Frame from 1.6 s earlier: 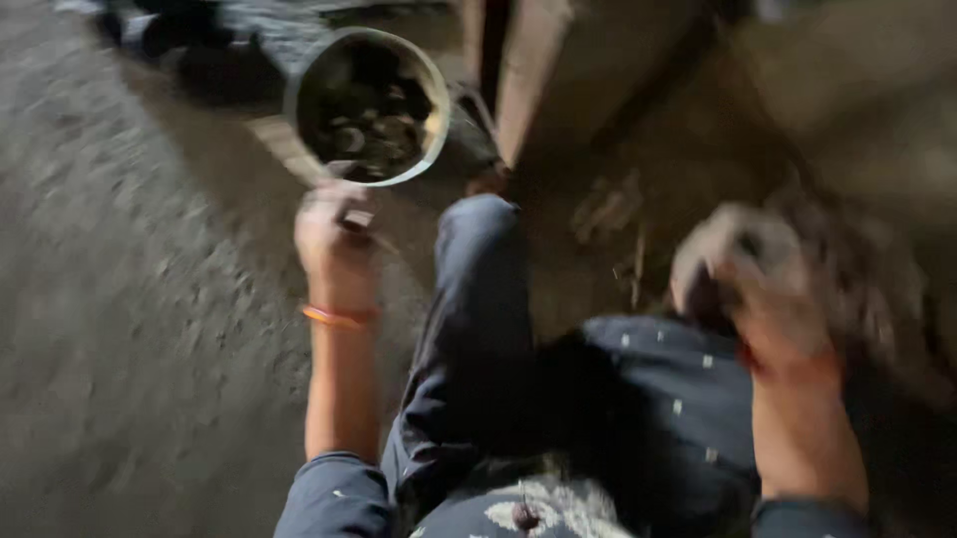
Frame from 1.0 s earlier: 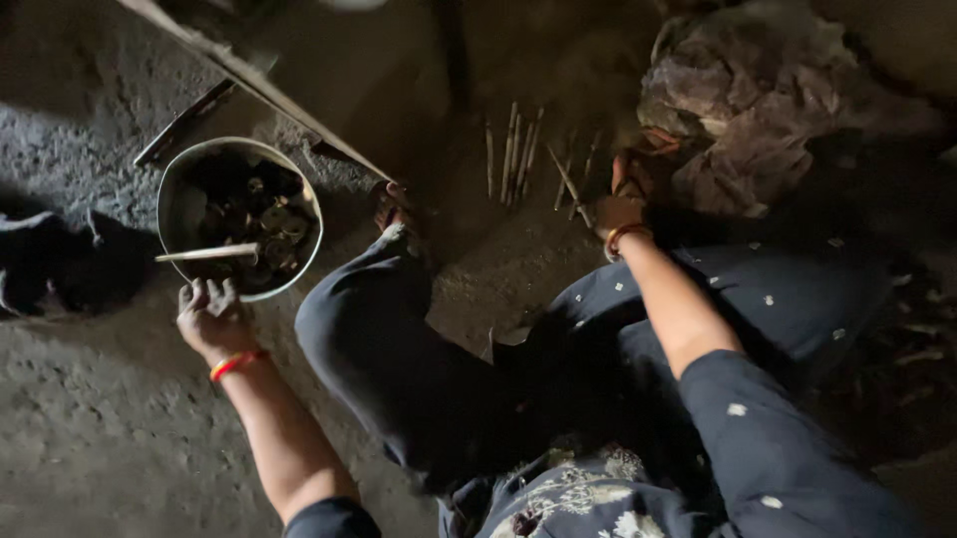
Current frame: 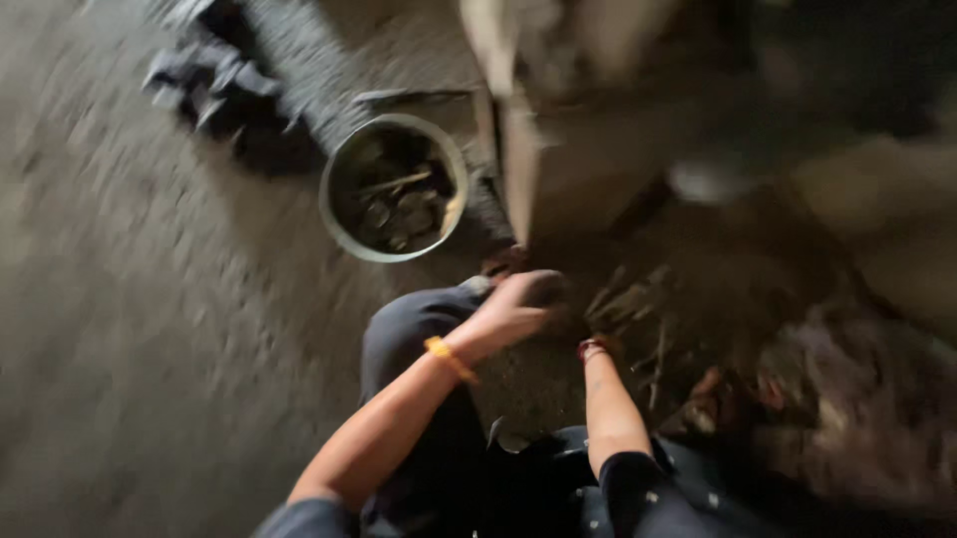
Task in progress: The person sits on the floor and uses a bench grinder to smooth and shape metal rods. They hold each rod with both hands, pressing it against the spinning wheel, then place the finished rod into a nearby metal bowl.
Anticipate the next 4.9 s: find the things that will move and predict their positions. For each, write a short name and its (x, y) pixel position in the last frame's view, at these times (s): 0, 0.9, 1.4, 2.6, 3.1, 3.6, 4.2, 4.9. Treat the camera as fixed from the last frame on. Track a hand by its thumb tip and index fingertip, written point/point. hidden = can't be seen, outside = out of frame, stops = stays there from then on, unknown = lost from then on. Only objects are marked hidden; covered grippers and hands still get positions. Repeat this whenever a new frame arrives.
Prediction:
metal rod: hidden (675, 308) (664, 256) (655, 230) (630, 197) (605, 175) (637, 201) (617, 188)
left hand: (555, 315)/(569, 293) (682, 271)/(681, 246) (561, 234)/(576, 194) (578, 155)/(579, 144) (549, 124)/(550, 114) (518, 109)/(520, 98) (555, 126)/(556, 117) (535, 123)/(538, 111)
right hand: (582, 329)/(588, 325) (717, 317)/(715, 315) (785, 290)/(744, 276) (712, 293)/(739, 291) (681, 253)/(712, 247) (657, 225)/(687, 220) (694, 260)/(723, 259) (676, 239)/(705, 234)

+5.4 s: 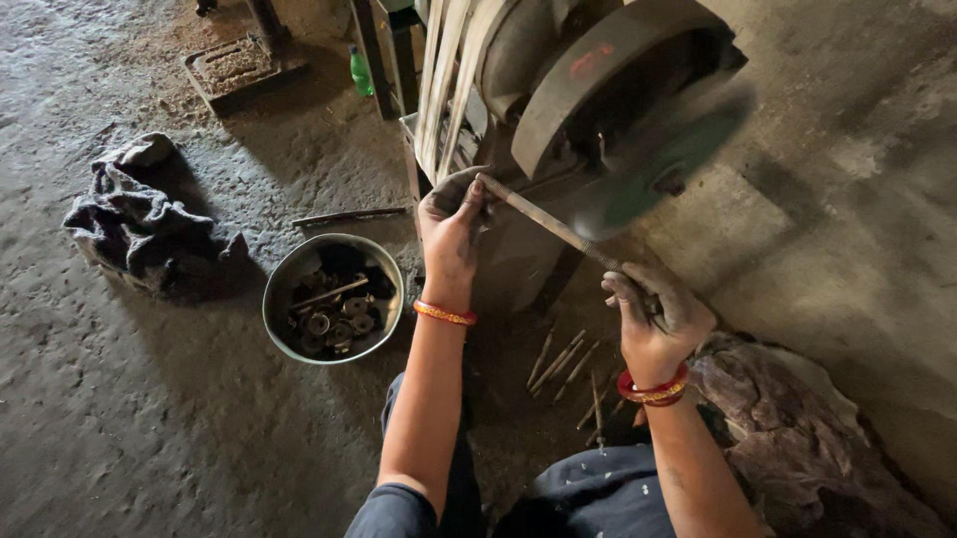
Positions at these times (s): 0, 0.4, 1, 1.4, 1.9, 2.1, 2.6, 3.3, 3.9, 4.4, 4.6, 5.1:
metal rod: (559, 230) (584, 245) (597, 260) (575, 237) (575, 240) (596, 255) (612, 266) (570, 234) (611, 260) (611, 261) (593, 251) (563, 233)
left hand: (480, 182)/(483, 171) (508, 192)/(512, 184) (519, 195)/(521, 186) (494, 184)/(497, 172) (494, 187)/(496, 175) (516, 199)/(516, 188) (530, 209)/(533, 198) (488, 188)/(492, 175) (529, 205)/(529, 192) (530, 205)/(532, 196) (510, 197)/(510, 187) (478, 188)/(478, 176)
right hand: (617, 276)/(630, 262) (659, 308)/(671, 285) (661, 315)/(677, 303) (629, 281)/(656, 270) (632, 284)/(656, 276) (649, 297)/(677, 294) (675, 324)/(698, 308) (633, 278)/(654, 270) (677, 318)/(696, 309) (680, 320)/(697, 307) (661, 304)/(681, 293) (633, 274)/(647, 277)

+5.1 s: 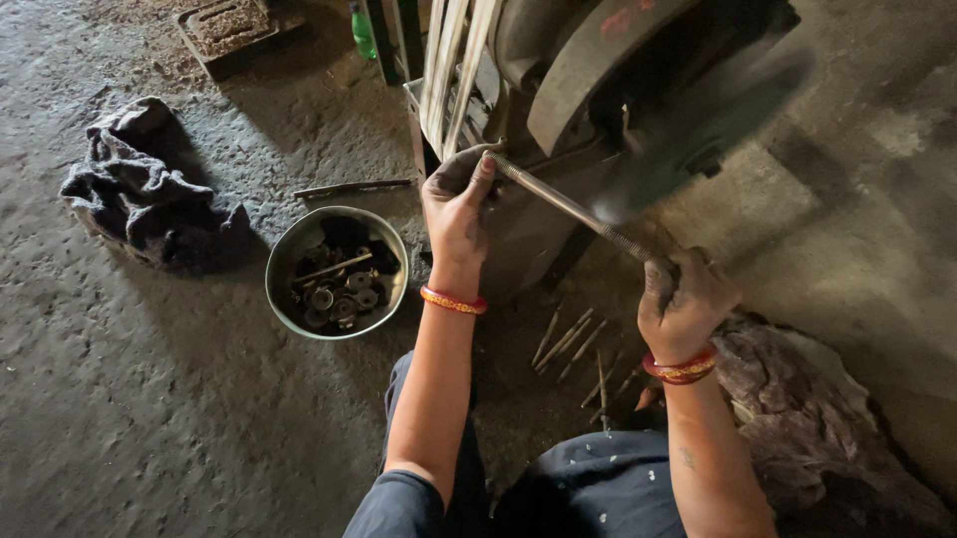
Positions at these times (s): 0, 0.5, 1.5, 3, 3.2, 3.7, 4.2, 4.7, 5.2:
metal rod: (577, 212) (617, 237) (591, 217) (643, 256) (631, 248) (592, 219) (606, 229) (629, 251) (638, 256)
left hand: (489, 162)/(489, 149) (528, 180)/(529, 170) (503, 176)/(504, 163) (558, 199)/(562, 181) (543, 194)/(544, 173) (506, 177)/(504, 152) (523, 187)/(521, 166) (545, 198)/(547, 179) (557, 199)/(559, 182)
right hand: (650, 257)/(664, 261) (689, 293)/(705, 290) (664, 259)/(678, 256) (714, 316)/(737, 297) (698, 300)/(720, 283) (656, 257)/(678, 246) (683, 274)/(703, 266) (705, 303)/(726, 298) (709, 323)/(734, 307)

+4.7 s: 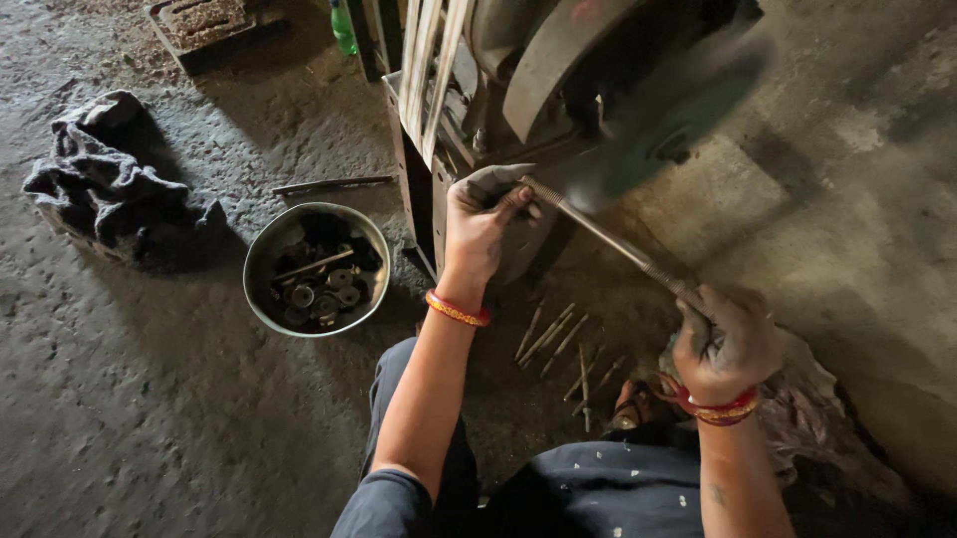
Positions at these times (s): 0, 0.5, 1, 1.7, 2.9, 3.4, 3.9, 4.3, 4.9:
metal rod: (613, 242) (622, 247) (616, 241) (607, 230) (591, 219) (566, 208) (610, 232) (617, 240) (570, 209)
left hand: (529, 189)/(530, 170) (541, 190)/(543, 173) (528, 182)/(531, 167) (519, 175)/(523, 161) (504, 176)/(505, 162) (480, 168)/(482, 154) (529, 182)/(531, 168) (535, 191)/(537, 174) (486, 170)/(489, 158)
right hand: (688, 292)/(709, 287) (693, 312)/(717, 296) (678, 299)/(705, 283) (673, 283)/(697, 277) (667, 263)/(681, 269) (641, 248)/(659, 249) (690, 282)/(703, 285) (711, 288)/(699, 300) (651, 246)/(657, 257)

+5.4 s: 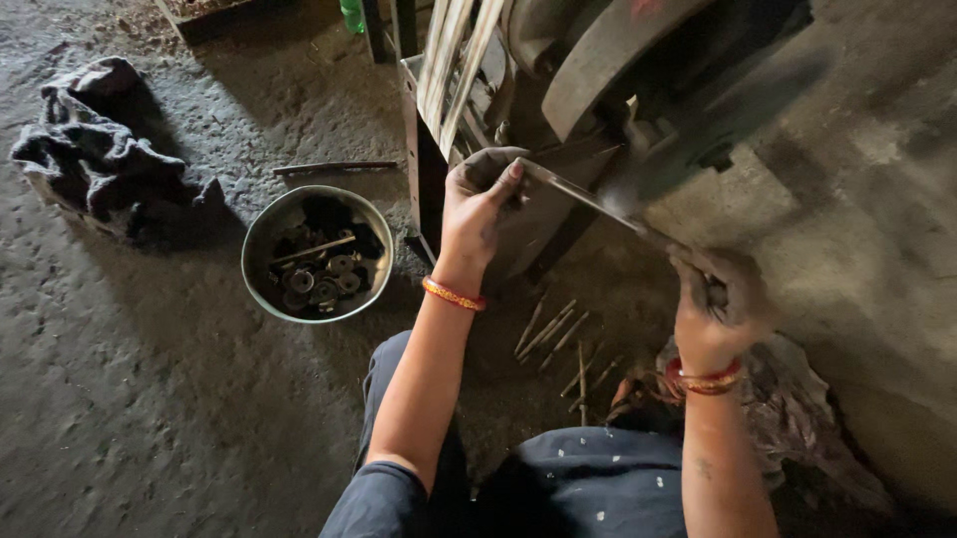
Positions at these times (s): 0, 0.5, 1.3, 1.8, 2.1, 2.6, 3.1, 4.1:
metal rod: (606, 209) (635, 233) (610, 214) (597, 214) (601, 232) (639, 257) (637, 244) (635, 256)
left hand: (518, 165)/(523, 156) (548, 171)/(554, 167) (517, 163)/(522, 156) (513, 162)/(518, 169) (537, 186)/(535, 192) (630, 268)/(649, 260) (626, 247)/(646, 257) (632, 260)/(648, 271)
right hand: (685, 254)/(697, 253) (710, 284)/(724, 283) (694, 255)/(697, 263) (639, 264)/(673, 245) (654, 278)/(665, 259) (693, 313)/(705, 286) (687, 295)/(700, 279) (671, 310)/(699, 303)

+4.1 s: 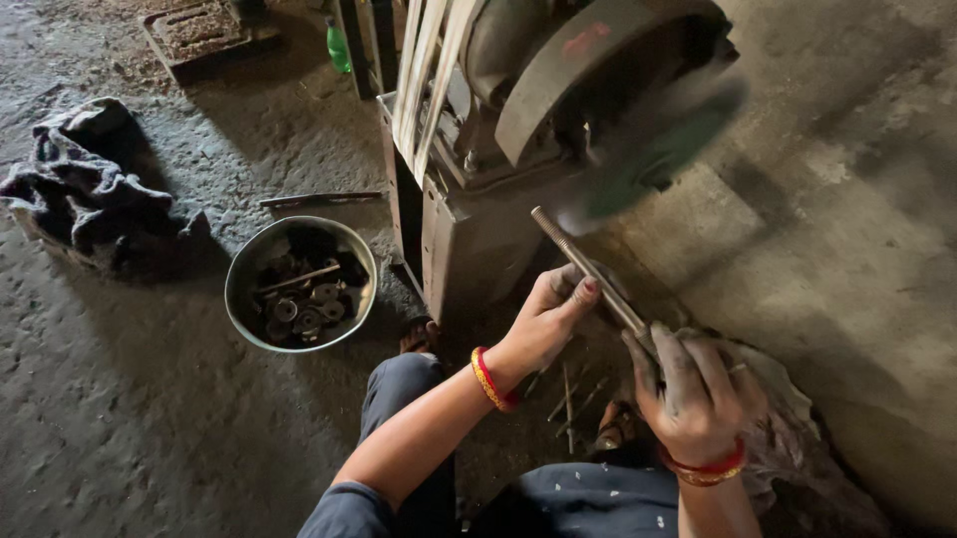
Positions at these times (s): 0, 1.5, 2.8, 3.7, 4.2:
left hand: (594, 282)/(611, 292) (602, 286)/(618, 294) (603, 286)/(619, 294) (607, 282)/(618, 291) (593, 267)/(612, 265)
right hand: (632, 330)/(658, 323) (635, 342)/(648, 335) (633, 339)/(657, 333) (628, 334)/(647, 326) (615, 318)/(634, 308)

